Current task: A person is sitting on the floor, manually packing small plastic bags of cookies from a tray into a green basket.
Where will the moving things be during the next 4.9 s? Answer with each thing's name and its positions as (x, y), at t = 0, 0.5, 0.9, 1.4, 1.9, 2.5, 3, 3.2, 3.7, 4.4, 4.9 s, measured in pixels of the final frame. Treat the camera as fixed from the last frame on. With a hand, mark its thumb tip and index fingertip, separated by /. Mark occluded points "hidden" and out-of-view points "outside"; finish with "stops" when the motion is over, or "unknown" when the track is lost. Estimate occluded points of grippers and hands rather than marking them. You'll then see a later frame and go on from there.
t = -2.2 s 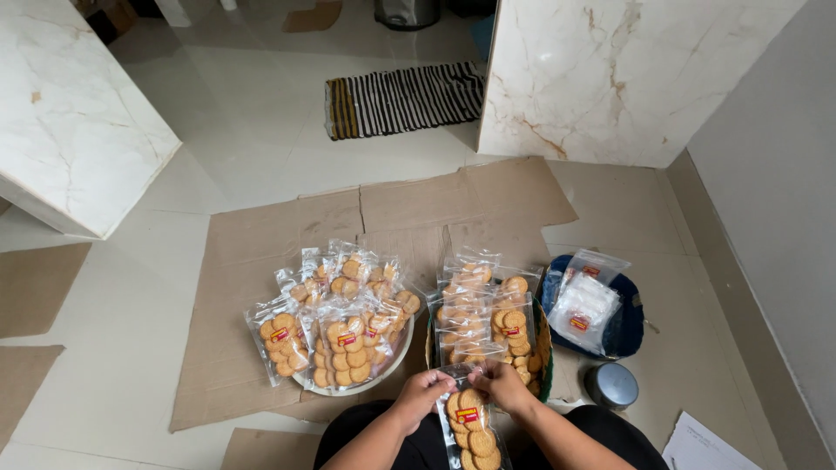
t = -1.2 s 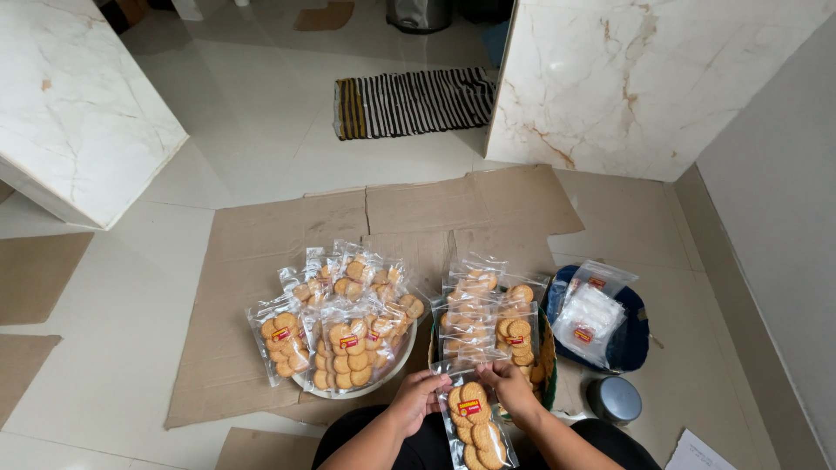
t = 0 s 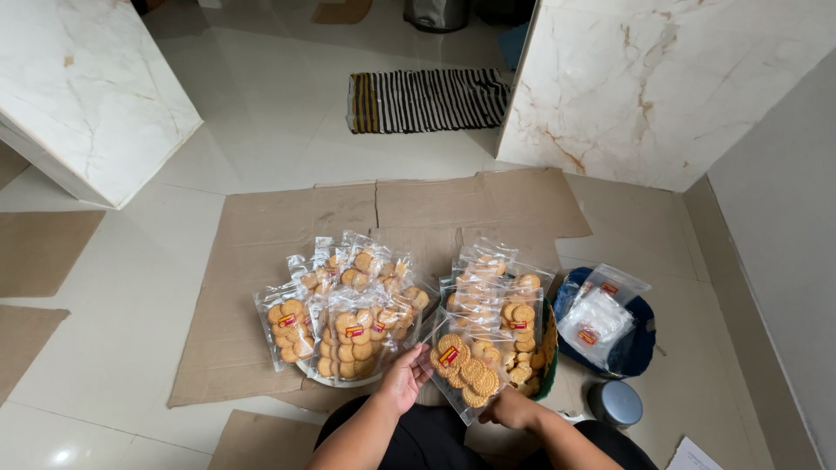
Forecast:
clear plastic bag of cookies: (465, 367) (465, 386) (475, 402) (475, 409) (473, 409) (468, 404) (465, 406) (470, 404) (477, 403) (470, 402) (472, 394)
left hand: (418, 347)/(425, 348) (429, 357)/(435, 357) (445, 359)/(457, 364) (447, 365)/(462, 369) (450, 363)/(462, 369) (443, 356)/(453, 368) (447, 355)/(457, 363) (443, 351)/(454, 364) (450, 359)/(459, 364) (446, 357)/(449, 363) (439, 354)/(452, 357)
right hand: (474, 399)/(465, 382) (491, 357)/(466, 365) (487, 361)/(476, 361) (484, 361)/(474, 368) (480, 362)/(473, 366) (480, 353)/(472, 358) (473, 361)/(467, 361) (475, 351)/(476, 360) (472, 355)/(476, 363) (479, 347)/(473, 361) (482, 347)/(474, 351)

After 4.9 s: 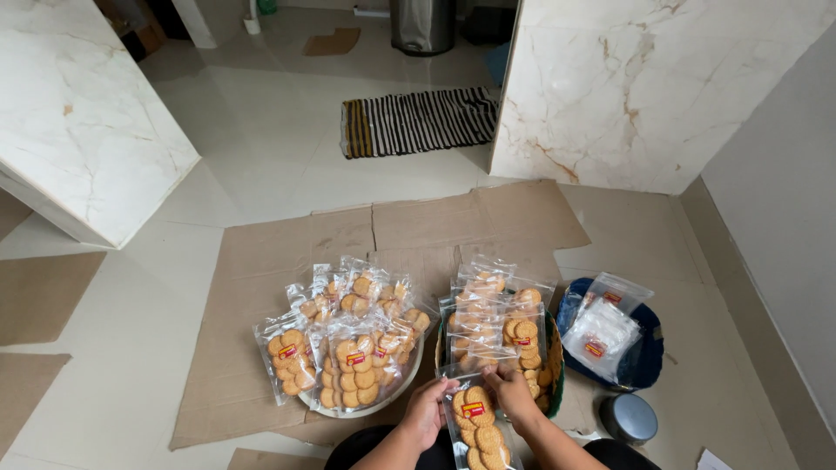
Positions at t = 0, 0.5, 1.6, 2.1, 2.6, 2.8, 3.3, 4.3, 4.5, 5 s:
left hand: (442, 381)/(456, 384) (448, 385)/(463, 386) (462, 393)/(468, 393) (455, 387)/(463, 390) (460, 388)/(468, 393) (461, 388)/(470, 391) (460, 385)/(466, 388) (456, 389)/(466, 384) (458, 392)/(467, 388) (451, 382)/(461, 384)
right hand: (486, 372)/(478, 376) (488, 373)/(481, 385) (474, 389)/(480, 394) (478, 374)/(481, 388) (482, 376)/(480, 390) (486, 372)/(480, 384) (487, 374)/(483, 381) (485, 374)/(478, 385) (478, 373)/(473, 385) (488, 373)/(486, 388)

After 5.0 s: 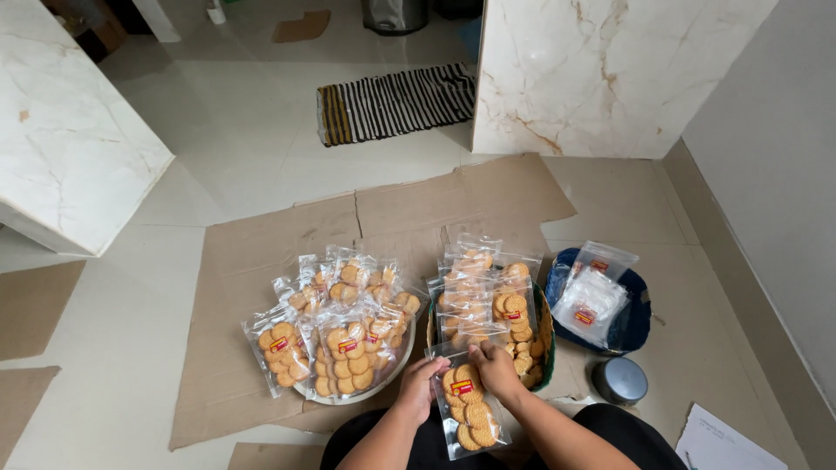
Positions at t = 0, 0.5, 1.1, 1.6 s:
clear plastic bag of cookies: (468, 402) (477, 411) (477, 404) (490, 410)
left hand: (437, 360)/(447, 361) (450, 375)/(453, 376) (445, 367)/(450, 372) (447, 377)/(452, 382)
right hand: (473, 348)/(472, 362) (459, 366)/(468, 370) (471, 353)/(471, 363) (483, 358)/(487, 362)

